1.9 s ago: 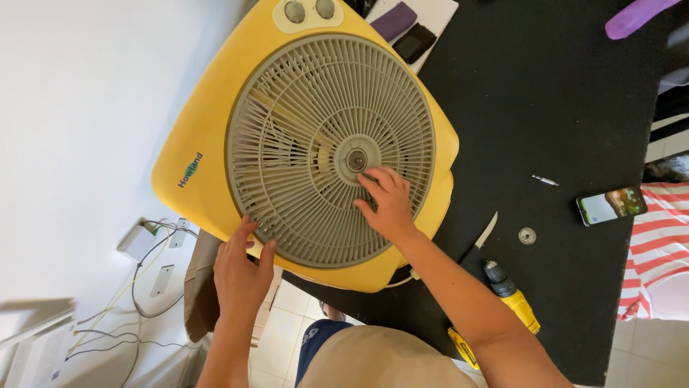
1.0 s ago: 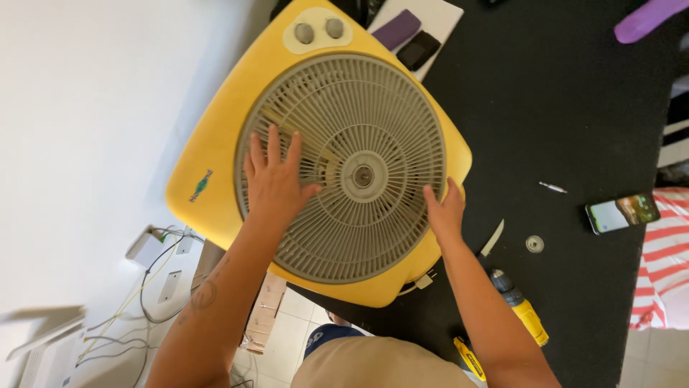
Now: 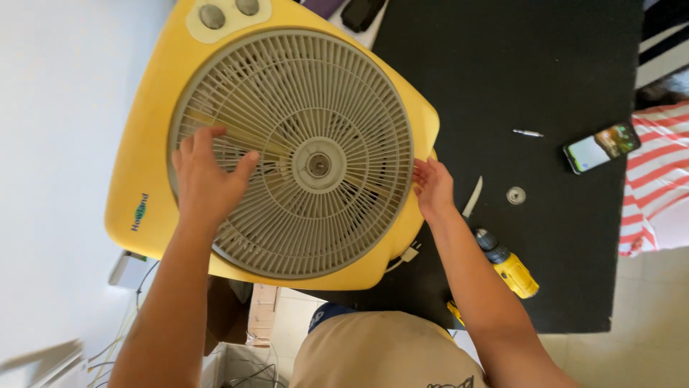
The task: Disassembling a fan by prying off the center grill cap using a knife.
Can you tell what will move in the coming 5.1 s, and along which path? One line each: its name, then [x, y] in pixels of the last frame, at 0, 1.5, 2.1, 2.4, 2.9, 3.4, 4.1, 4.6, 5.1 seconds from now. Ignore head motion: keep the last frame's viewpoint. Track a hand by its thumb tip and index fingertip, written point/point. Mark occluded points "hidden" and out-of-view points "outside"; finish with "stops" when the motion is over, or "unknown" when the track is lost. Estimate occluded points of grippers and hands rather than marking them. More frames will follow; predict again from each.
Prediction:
black-handled knife: [469, 207] [470, 212] [378, 263] [288, 259] [302, 259] [295, 241] [296, 239] [293, 238] [291, 243]
left hand: [262, 157]/[222, 132] [331, 261]/[322, 248] [356, 306]/[357, 277] [283, 300]/[269, 273] [295, 301]/[296, 262] [291, 260]/[285, 247] [290, 265]/[283, 256] [283, 259]/[283, 260] [284, 266]/[279, 259]
right hand: [430, 157]/[413, 160] [445, 230]/[462, 240] [356, 300]/[366, 305] [374, 258]/[374, 258] [376, 256]/[380, 251] [376, 253]/[399, 224] [403, 215]/[407, 207] [406, 222]/[407, 208] [400, 186]/[429, 163]

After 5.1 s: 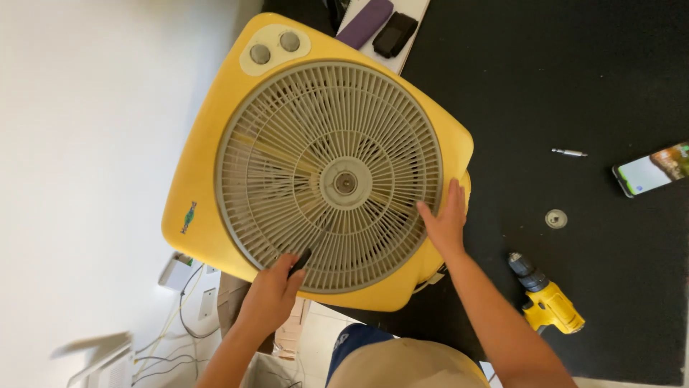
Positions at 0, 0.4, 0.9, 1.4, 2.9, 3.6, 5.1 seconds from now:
black-handled knife: [309, 250] [305, 253] [300, 259] [301, 261] [382, 330] outside hidden
round gray fan grill: [334, 179] [329, 182] [323, 187] [323, 196] [317, 147] [317, 147] hidden
left hand: [302, 271]/[299, 265] [299, 272]/[295, 267] [294, 280]/[291, 275] [295, 280]/[292, 274] [347, 349]/[354, 328] outside unknown
right hand: [421, 202]/[453, 179] [413, 175]/[443, 149] [407, 148]/[432, 124] [424, 146]/[432, 124] [464, 377]/[471, 371] outside outside

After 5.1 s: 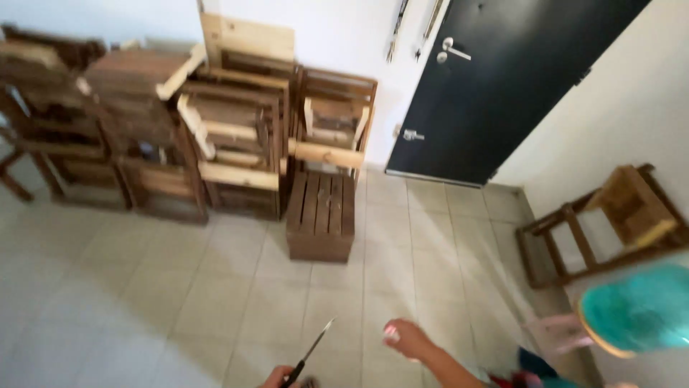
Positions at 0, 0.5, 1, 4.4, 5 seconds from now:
right hand: [384, 339]/[383, 330] [376, 110]/[386, 92] outside unknown

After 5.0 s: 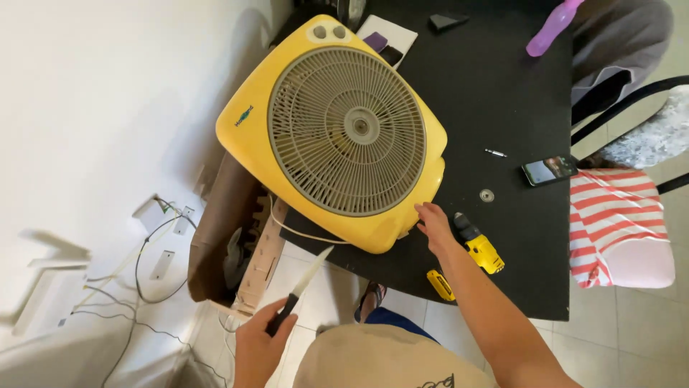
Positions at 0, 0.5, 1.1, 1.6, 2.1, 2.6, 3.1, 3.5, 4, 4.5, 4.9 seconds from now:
black-handled knife: [298, 291] [325, 204] [349, 133] [352, 125] [354, 130] [357, 133] [350, 136] [312, 134] stops
round gray fan grill: [351, 129] [351, 129] [351, 136] [352, 138] [352, 137] [349, 139] [352, 137] [348, 138] [348, 141] [348, 144] [354, 143]
left hand: [292, 319]/[287, 303] [320, 228]/[313, 207] [343, 153]/[342, 138] [329, 144]/[341, 127] [340, 141]/[344, 131] [344, 151]/[348, 135] [342, 154]/[335, 141] [310, 152]/[303, 153] [308, 145]/[299, 143] stops
right hand: [418, 204]/[423, 204] [423, 152]/[435, 150] [419, 150]/[432, 143] [413, 156]/[424, 144] [413, 156]/[421, 144] [409, 167]/[418, 152] [424, 155]/[440, 146] [410, 160]/[420, 149] [406, 176]/[417, 159] [413, 190]/[418, 164] [421, 188]/[425, 162]

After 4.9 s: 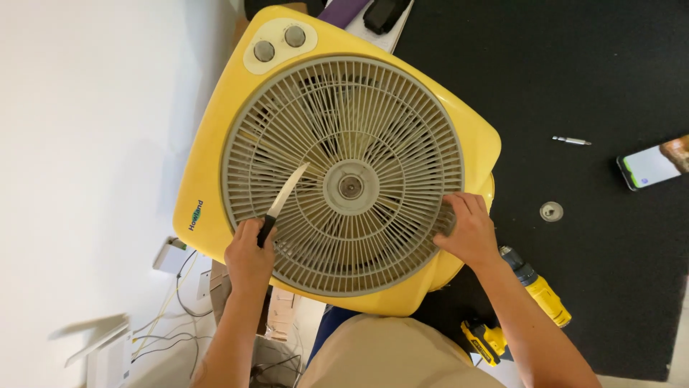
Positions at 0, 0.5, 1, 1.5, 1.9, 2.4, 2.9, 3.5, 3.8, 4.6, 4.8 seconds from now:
black-handled knife: [278, 205] [266, 193] [251, 151] [278, 173] [288, 186] [264, 191] [247, 197] [233, 207] [228, 211] [268, 212] [282, 210]
left hand: [272, 227]/[265, 231] [264, 216]/[259, 218] [246, 180]/[243, 172] [249, 202]/[254, 173] [249, 202]/[254, 187] [238, 210]/[231, 194] [229, 215]/[223, 196] [220, 224]/[213, 205] [217, 228]/[211, 209] [251, 217]/[231, 210] [259, 211]/[242, 204]
right hand: [442, 234]/[445, 200] [443, 236]/[456, 199] [444, 247]/[452, 212] [443, 247]/[449, 211] [440, 242]/[449, 206] [431, 247]/[440, 213] [429, 248]/[438, 217] [439, 244]/[443, 219] [441, 242]/[443, 221] [433, 256]/[447, 226] [434, 253]/[450, 224]

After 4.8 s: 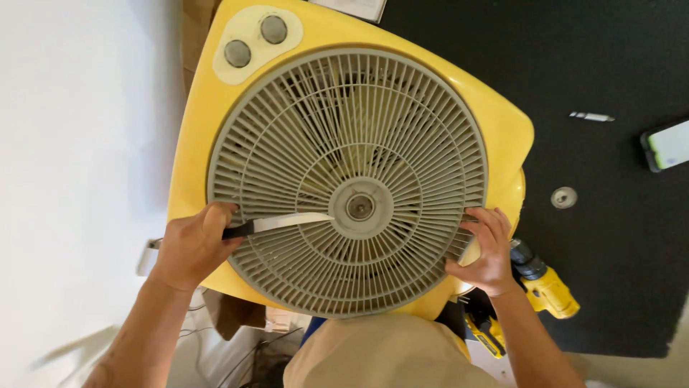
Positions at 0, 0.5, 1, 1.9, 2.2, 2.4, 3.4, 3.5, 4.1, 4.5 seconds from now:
black-handled knife: [271, 223] [288, 219] [289, 216] [289, 213] [293, 216] [287, 212] [287, 205] [285, 206] [278, 201] [283, 195]
left hand: [245, 226]/[224, 222] [248, 226]/[232, 220] [248, 224]/[234, 219] [247, 227]/[235, 217] [245, 226]/[235, 219] [244, 227]/[234, 215] [248, 222]/[230, 209] [248, 221]/[229, 209] [235, 220]/[225, 207] [249, 213]/[233, 198]
right hand: [442, 258]/[461, 228] [439, 255]/[461, 223] [442, 253]/[458, 224] [452, 251]/[463, 221] [449, 247]/[460, 218] [450, 249]/[460, 218] [441, 207]/[486, 189] [445, 200]/[480, 187] [477, 180]/[476, 197] [487, 169]/[479, 180]

